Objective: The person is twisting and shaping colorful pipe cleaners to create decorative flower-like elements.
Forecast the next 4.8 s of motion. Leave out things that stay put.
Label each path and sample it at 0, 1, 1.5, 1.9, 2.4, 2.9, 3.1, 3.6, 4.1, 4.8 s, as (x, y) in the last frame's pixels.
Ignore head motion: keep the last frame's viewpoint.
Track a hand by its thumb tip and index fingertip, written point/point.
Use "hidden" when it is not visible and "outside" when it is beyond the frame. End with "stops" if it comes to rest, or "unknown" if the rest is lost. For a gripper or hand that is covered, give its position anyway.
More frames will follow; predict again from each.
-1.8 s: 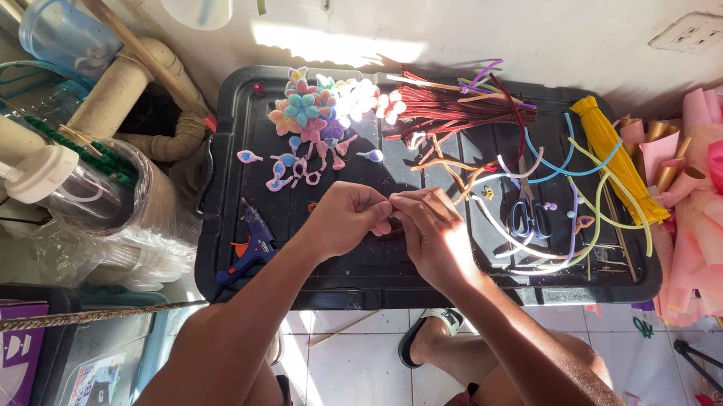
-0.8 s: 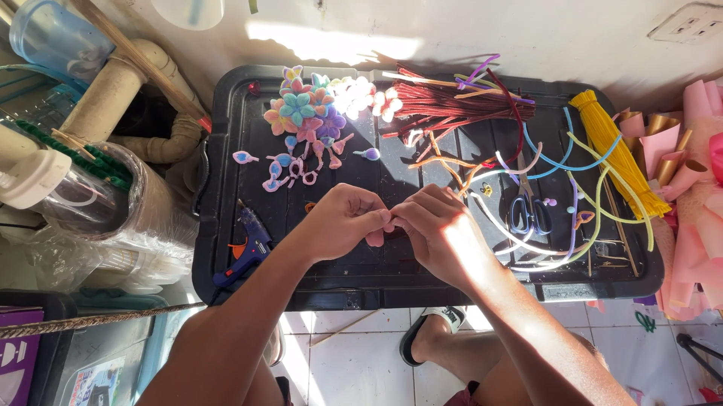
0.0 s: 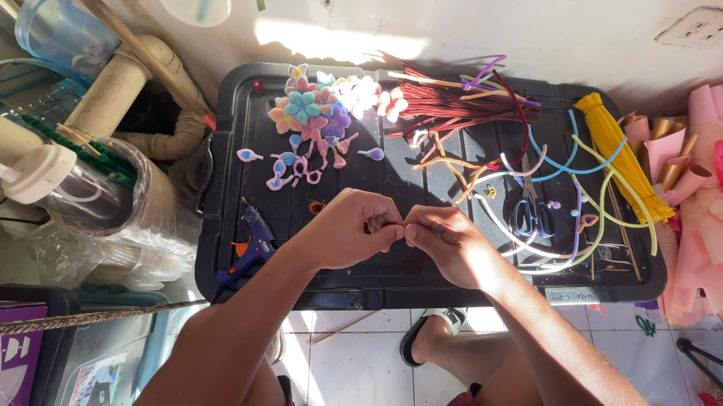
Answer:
orange and dark red pipe cleaner petal: (403, 227) (401, 187) (395, 189) (402, 192) (409, 190) (413, 191) (402, 182) (410, 181) (405, 190) (398, 179)
left hand: (399, 230)/(406, 240) (405, 192)/(406, 191) (401, 195)/(399, 191) (399, 202)/(398, 197) (412, 201)/(412, 206) (414, 196)/(406, 204) (401, 189)/(391, 187) (403, 193)/(408, 189) (400, 197)/(400, 192) (394, 183)/(398, 185)
right hand: (407, 226)/(415, 252) (412, 197)/(406, 206) (405, 190)/(407, 181) (417, 184)/(408, 188) (420, 179)/(399, 193) (424, 180)/(408, 190) (410, 182)/(409, 182) (414, 181)/(412, 178) (410, 189)/(404, 187) (408, 178)/(402, 179)

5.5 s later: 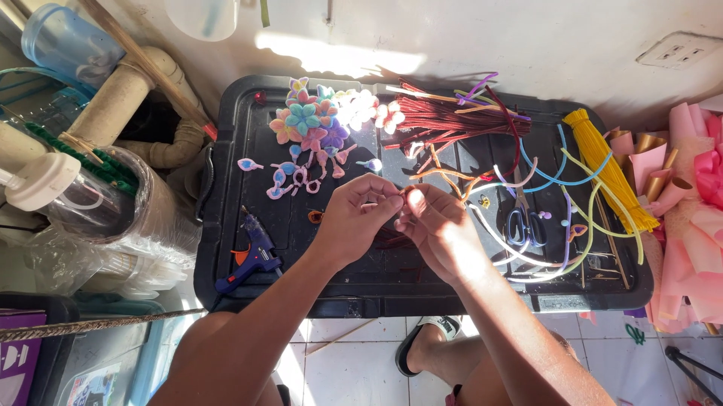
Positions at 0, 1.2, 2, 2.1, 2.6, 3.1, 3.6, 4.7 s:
left hand: (400, 200)/(399, 194) (395, 203)/(402, 208) (387, 195)/(398, 203) (392, 196)/(402, 202) (399, 194)/(399, 191) (401, 194)/(393, 195) (391, 186)/(393, 222) (389, 192)/(398, 226)

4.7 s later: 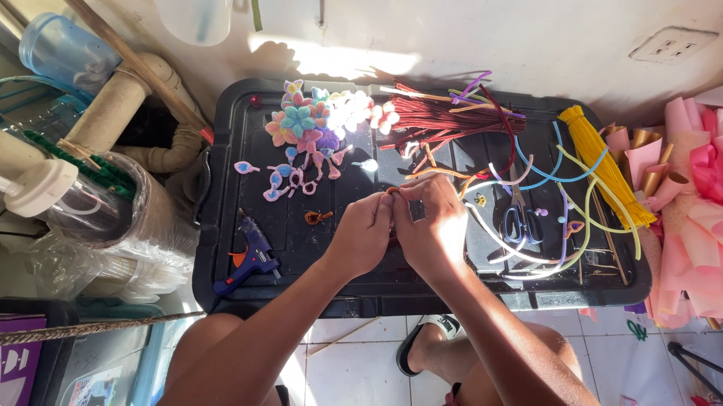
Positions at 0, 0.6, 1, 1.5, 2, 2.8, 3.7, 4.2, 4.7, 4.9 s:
orange and dark red pipe cleaner petal: (392, 192) (391, 196) (396, 192) (401, 194) (400, 201) (385, 200) (360, 228) (359, 230) (373, 234) (371, 233)
left hand: (382, 191)/(392, 224) (386, 200)/(385, 229) (391, 197)/(388, 217) (400, 198)/(395, 202) (398, 207)/(398, 211) (382, 205)/(382, 202) (357, 231)/(362, 230) (351, 221)/(356, 229) (363, 223)/(370, 230) (359, 215)/(364, 224)
right hand: (400, 193)/(401, 197) (402, 198)/(400, 195) (402, 193)/(409, 187) (413, 185)/(401, 196) (409, 192)/(398, 199) (393, 190)/(382, 204) (364, 235)/(362, 229) (368, 229)/(348, 237) (385, 227)/(372, 236) (384, 227)/(373, 236)

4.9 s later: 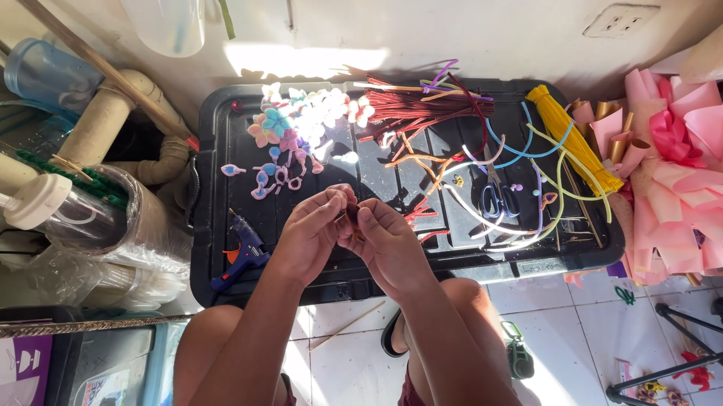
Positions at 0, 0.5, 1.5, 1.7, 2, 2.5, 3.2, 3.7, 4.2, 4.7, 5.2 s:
orange and dark red pipe cleaner petal: (351, 213) (361, 192) (345, 208) (346, 201) (334, 208) (330, 220) (333, 211) (335, 213) (335, 206) (318, 237) hidden
left hand: (338, 197)/(344, 205) (351, 200)/(353, 198) (338, 204)/(343, 199) (337, 202)/(339, 198) (328, 210)/(333, 207) (327, 225)/(337, 223) (327, 216)/(344, 218) (335, 218)/(349, 229) (337, 216)/(347, 227) (316, 242)/(314, 245) (324, 214)/(323, 208)
right hand: (364, 207)/(354, 216) (362, 198)/(362, 200) (355, 201)/(347, 207) (361, 192)/(353, 204) (349, 197)/(340, 211) (341, 210)/(333, 225) (347, 205)/(338, 196) (346, 211)/(339, 208) (348, 204)/(348, 204) (338, 277)/(339, 275) (398, 215)/(404, 214)

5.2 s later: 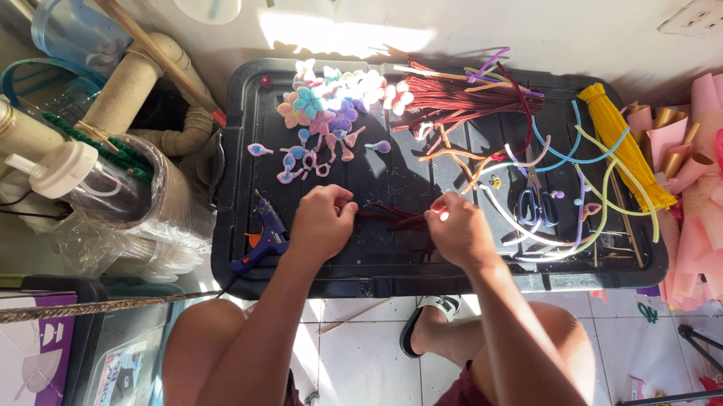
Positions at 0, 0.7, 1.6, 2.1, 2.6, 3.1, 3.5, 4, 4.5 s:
short dark red pipe cleaner: (386, 217) (366, 203) (344, 177) (350, 179) (346, 179) (381, 186) (386, 178) (378, 176) (375, 176)
short dark red pipe cleaner: (401, 212) (401, 212) (401, 212) (387, 173) stops
left hand: (352, 206)/(351, 198) (347, 195)/(358, 191) (320, 160)/(330, 155) (323, 160)/(329, 155) (313, 159)/(323, 152) (376, 178)/(385, 181) (379, 179)/(393, 187) (367, 175)/(384, 184) (364, 179)/(381, 190)
right hand: (429, 213)/(434, 211) (381, 210)/(381, 209) (427, 183)/(428, 174) (405, 191)/(399, 194) (379, 202)/(373, 193) (391, 183)/(392, 180) (395, 181)/(397, 175) (386, 184)/(381, 175) (383, 188)/(378, 176)

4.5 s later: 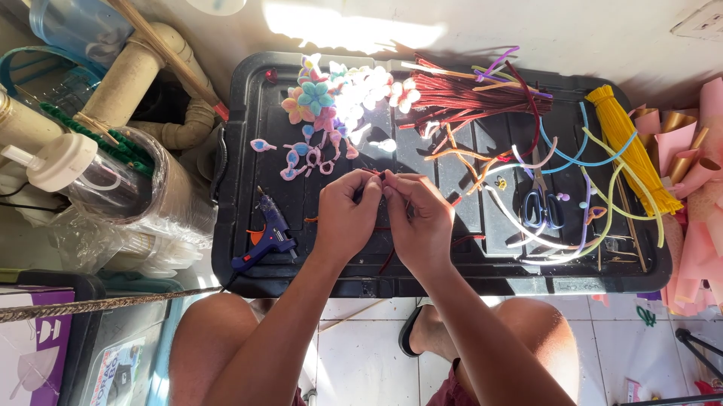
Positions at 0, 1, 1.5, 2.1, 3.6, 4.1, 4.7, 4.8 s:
short dark red pipe cleaner: (382, 177) (390, 201) (391, 194) (375, 189) (368, 179) (395, 189) (383, 227) (383, 228)
left hand: (370, 180)/(387, 191) (380, 203)/(387, 198) (388, 195)/(395, 199) (359, 171)/(373, 169) (361, 166)/(369, 158) (388, 191)/(396, 190) (378, 225)/(392, 230) (377, 229)/(390, 229)
right hand: (390, 189)/(384, 177) (399, 208)/(398, 209) (399, 194)/(396, 195) (386, 204)/(387, 197) (384, 201)/(380, 197) (408, 192)/(403, 190) (392, 223)/(387, 218) (391, 227)/(387, 226)

